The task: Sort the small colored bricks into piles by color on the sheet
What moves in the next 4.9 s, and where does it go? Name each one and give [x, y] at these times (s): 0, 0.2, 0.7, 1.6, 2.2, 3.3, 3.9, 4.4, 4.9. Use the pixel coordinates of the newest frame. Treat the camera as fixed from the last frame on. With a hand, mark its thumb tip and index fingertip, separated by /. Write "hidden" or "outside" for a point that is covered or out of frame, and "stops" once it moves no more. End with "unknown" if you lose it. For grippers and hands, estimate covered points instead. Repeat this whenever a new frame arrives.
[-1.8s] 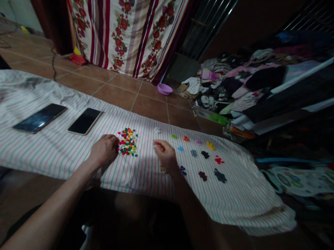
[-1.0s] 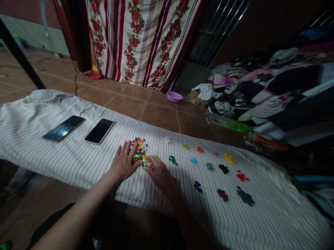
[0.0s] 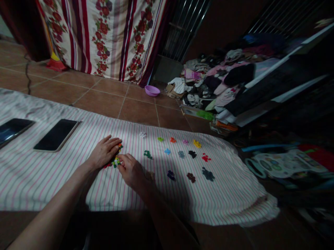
small dark green brick: hidden hidden [119, 156] [136, 151] [151, 152] hidden hidden hidden hidden
left hand: [117, 147]/[122, 143] [113, 148]/[120, 143] [104, 147]/[109, 141] [104, 149]/[110, 145] stops
right hand: [120, 165]/[116, 159] [121, 164]/[116, 157] [123, 164]/[116, 158] [139, 153]/[134, 153] [155, 153]/[149, 153] [146, 157]/[143, 150] [144, 157]/[141, 151] [148, 158]/[142, 151] [166, 150]/[163, 147]

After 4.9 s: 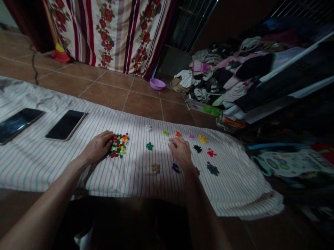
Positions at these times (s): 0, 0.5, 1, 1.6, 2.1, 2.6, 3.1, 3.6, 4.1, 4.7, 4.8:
small lime green brick: hidden hidden hidden hidden hidden hidden hidden hidden [124, 153] [147, 144] [153, 140]
right hand: [171, 143]/[168, 141] [169, 147]/[166, 146] [167, 147]/[165, 146] [165, 148]/[164, 145] [168, 149]/[165, 144] [167, 150]/[165, 144] [161, 143]/[159, 140] [132, 150]/[129, 151] [126, 153]/[125, 155] [148, 145]/[147, 144] [154, 143]/[153, 142]

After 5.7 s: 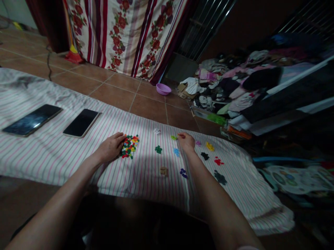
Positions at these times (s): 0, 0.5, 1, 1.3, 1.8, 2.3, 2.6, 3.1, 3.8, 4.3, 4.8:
small lime green brick: hidden hidden hidden hidden hidden hidden hidden [134, 148] [139, 152] [163, 140] [178, 138]
right hand: [179, 137]/[177, 136] [178, 137]/[175, 136] [172, 139]/[172, 135] [173, 139]/[172, 136] [172, 138]/[170, 135] [158, 142]/[154, 141] [141, 152]/[137, 151] [135, 152]/[134, 152] [141, 154]/[140, 154] [165, 142]/[162, 141] [180, 140]/[178, 138]

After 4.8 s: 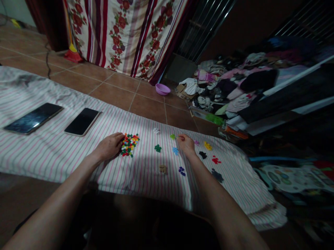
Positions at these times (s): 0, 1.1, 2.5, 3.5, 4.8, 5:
small lime green brick: hidden hidden hidden [130, 147] [175, 134] [174, 133]
left hand: [122, 141]/[126, 140] [121, 140]/[126, 138] [121, 150]/[124, 138] [123, 156]/[125, 138] stops
right hand: [179, 139]/[177, 137] [178, 141]/[175, 139] [131, 155]/[128, 155] [133, 151]/[128, 148] [176, 135]/[173, 134] [175, 134]/[172, 133]

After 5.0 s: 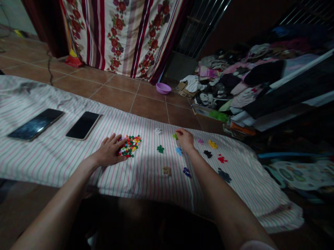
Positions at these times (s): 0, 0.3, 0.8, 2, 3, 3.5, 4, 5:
small dark green brick: hidden hidden hidden hidden [132, 146] [145, 142] [160, 145] [158, 147]
left hand: [126, 158]/[126, 140] [126, 157]/[126, 140] [126, 158]/[126, 140] [123, 158]/[124, 140] [118, 157]/[122, 141] [123, 158]/[122, 140] stops
right hand: [178, 134]/[175, 133] [177, 134]/[173, 134] [176, 133]/[171, 133] [131, 151]/[128, 151] [135, 147]/[132, 149] [147, 144]/[144, 144] [164, 146]/[159, 146] [158, 151]/[156, 147]

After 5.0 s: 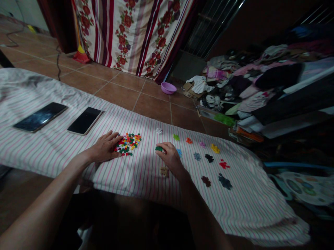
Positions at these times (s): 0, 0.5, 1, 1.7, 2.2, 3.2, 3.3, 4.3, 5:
right hand: [157, 151]/[156, 147] [158, 150]/[155, 146] [158, 151]/[155, 144] [159, 154]/[156, 145] [161, 152]/[157, 145] [149, 148]/[146, 146] [146, 148]/[142, 147] [138, 146]/[136, 147] [157, 144]/[152, 142]

